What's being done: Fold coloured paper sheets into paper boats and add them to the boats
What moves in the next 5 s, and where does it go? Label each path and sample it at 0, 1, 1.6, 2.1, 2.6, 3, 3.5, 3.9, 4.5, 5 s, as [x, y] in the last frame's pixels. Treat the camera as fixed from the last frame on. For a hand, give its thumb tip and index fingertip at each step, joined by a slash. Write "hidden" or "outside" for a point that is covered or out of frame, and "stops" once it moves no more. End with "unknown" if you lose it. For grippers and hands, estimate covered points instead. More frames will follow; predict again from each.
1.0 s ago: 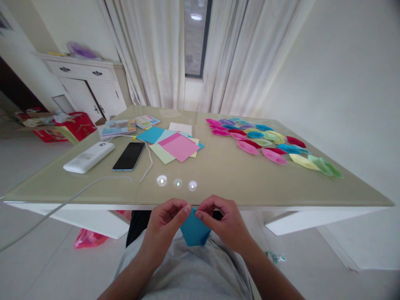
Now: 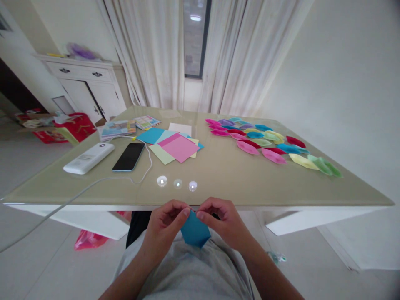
blue folded paper: [195, 230] [195, 229] [195, 230] [194, 234] [193, 228] [195, 232] [192, 229] [203, 212] [202, 203] [197, 200]
left hand: [191, 208]/[190, 213] [188, 208]/[191, 211] [191, 208]/[192, 212] [194, 212]/[192, 215] [186, 205]/[189, 209] [192, 213]/[193, 214] [191, 210]/[190, 213] [197, 216]/[199, 210] [191, 214]/[187, 201] [182, 210]/[177, 194]
right hand: [195, 214]/[197, 217] [197, 214]/[200, 212] [197, 213]/[197, 217] [197, 219]/[197, 225] [201, 216]/[201, 223] [199, 215]/[200, 223] [201, 216]/[201, 223] [212, 197]/[213, 208] [218, 192]/[218, 200] [216, 193]/[215, 202]

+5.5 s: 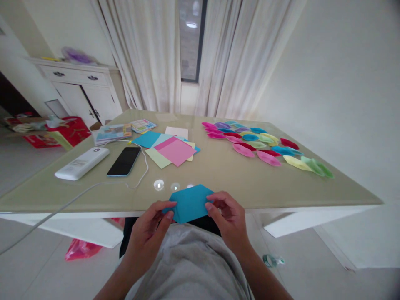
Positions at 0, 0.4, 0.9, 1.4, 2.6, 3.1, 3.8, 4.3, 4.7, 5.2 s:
blue folded paper: [191, 204] [184, 203] [182, 201] [180, 202] [180, 203] [186, 201] [192, 202] [193, 208] [193, 215] [196, 225]
left hand: [173, 211]/[174, 205] [189, 214]/[186, 202] [195, 207]/[193, 210] [198, 208]/[195, 202] [198, 212]/[194, 205] [187, 209]/[173, 191] [171, 212]/[175, 203] [179, 230]/[187, 225] [172, 238]/[192, 232] [171, 244]/[189, 240]
right hand: [208, 203]/[206, 198] [203, 204]/[203, 201] [202, 206]/[199, 204] [200, 207]/[200, 205] [202, 206]/[204, 221] [208, 202]/[208, 220] [216, 197]/[214, 210] [215, 197]/[214, 208] [209, 203]/[208, 200] [209, 207]/[206, 197]

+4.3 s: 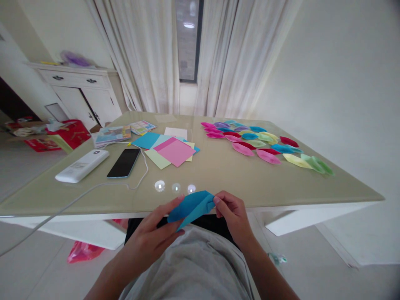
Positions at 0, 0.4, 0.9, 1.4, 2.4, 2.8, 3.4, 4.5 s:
blue folded paper: [193, 208] [193, 215] [196, 224] [193, 229] [186, 216] [191, 219] [193, 214] [194, 231]
left hand: [179, 230]/[186, 225] [172, 238]/[191, 232] [171, 244]/[189, 239] [176, 241]/[185, 237] [166, 219]/[171, 214] [175, 239]/[180, 227] [172, 228]/[177, 227] [181, 238]/[185, 217]
right hand: [214, 196]/[213, 208] [209, 202]/[208, 199] [208, 206]/[206, 197] [205, 210]/[204, 208] [205, 218]/[202, 219] [204, 209]/[204, 215] [211, 204]/[210, 210] [199, 234]/[199, 232]

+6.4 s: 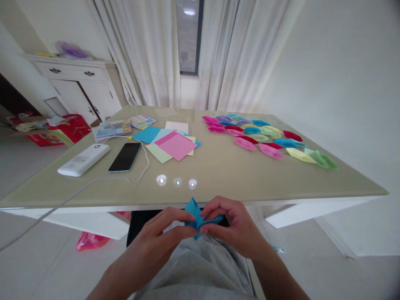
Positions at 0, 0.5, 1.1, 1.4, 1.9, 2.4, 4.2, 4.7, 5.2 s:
blue folded paper: [197, 217] [201, 222] [203, 233] [202, 234] [200, 235] [202, 236] [194, 228] stops
left hand: [181, 232]/[196, 235] [191, 230]/[196, 214] [192, 223]/[196, 213] [195, 224]/[195, 218] [194, 221]/[194, 220] [195, 225]/[195, 217] [183, 216]/[186, 217] [182, 215]/[185, 215] [182, 213]/[185, 211]
right hand: [197, 231]/[202, 217] [195, 227]/[200, 223] [198, 220]/[200, 219] stops

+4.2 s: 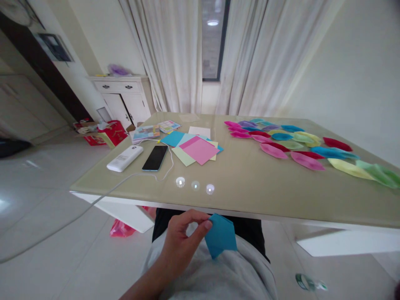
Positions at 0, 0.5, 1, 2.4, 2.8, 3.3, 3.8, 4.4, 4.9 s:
blue folded paper: [220, 235] [220, 235] [221, 234] [216, 216] [215, 215] [216, 226] [220, 223] [212, 233] [210, 234]
left hand: [208, 220]/[211, 222] [208, 220]/[211, 220] [208, 217]/[211, 215] [201, 201]/[197, 201] [209, 217]/[205, 199] [203, 218]/[214, 214] [206, 226]/[218, 214] [206, 215]/[206, 216] [209, 217]/[213, 219]

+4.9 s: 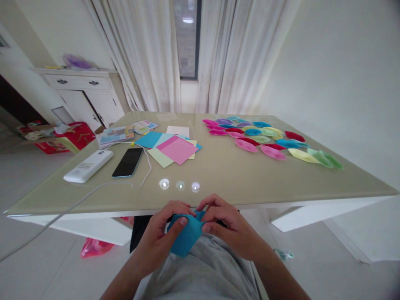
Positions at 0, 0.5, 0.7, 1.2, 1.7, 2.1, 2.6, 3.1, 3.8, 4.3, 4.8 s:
blue folded paper: [187, 233] [189, 237] [190, 236] [192, 241] [195, 233] [196, 227] [204, 237] [203, 237] [200, 239] [199, 237] [199, 234]
left hand: [186, 217]/[191, 218] [192, 233]/[199, 227] [191, 235]/[194, 237] [184, 240]/[187, 240] [189, 233]/[197, 224] [191, 227]/[192, 219] [191, 225]/[197, 220] [190, 224]/[196, 222] [192, 222]/[196, 221] [192, 222]/[194, 222] [191, 221]/[193, 223]
right hand: [200, 227]/[200, 233] [196, 229]/[199, 231] [197, 232]/[198, 225] [204, 223]/[199, 216] [200, 227]/[199, 226] [198, 226]/[199, 222] [197, 221]/[200, 220] [198, 220]/[199, 214] [197, 222]/[195, 220] [200, 217]/[196, 217] [198, 216]/[193, 218]

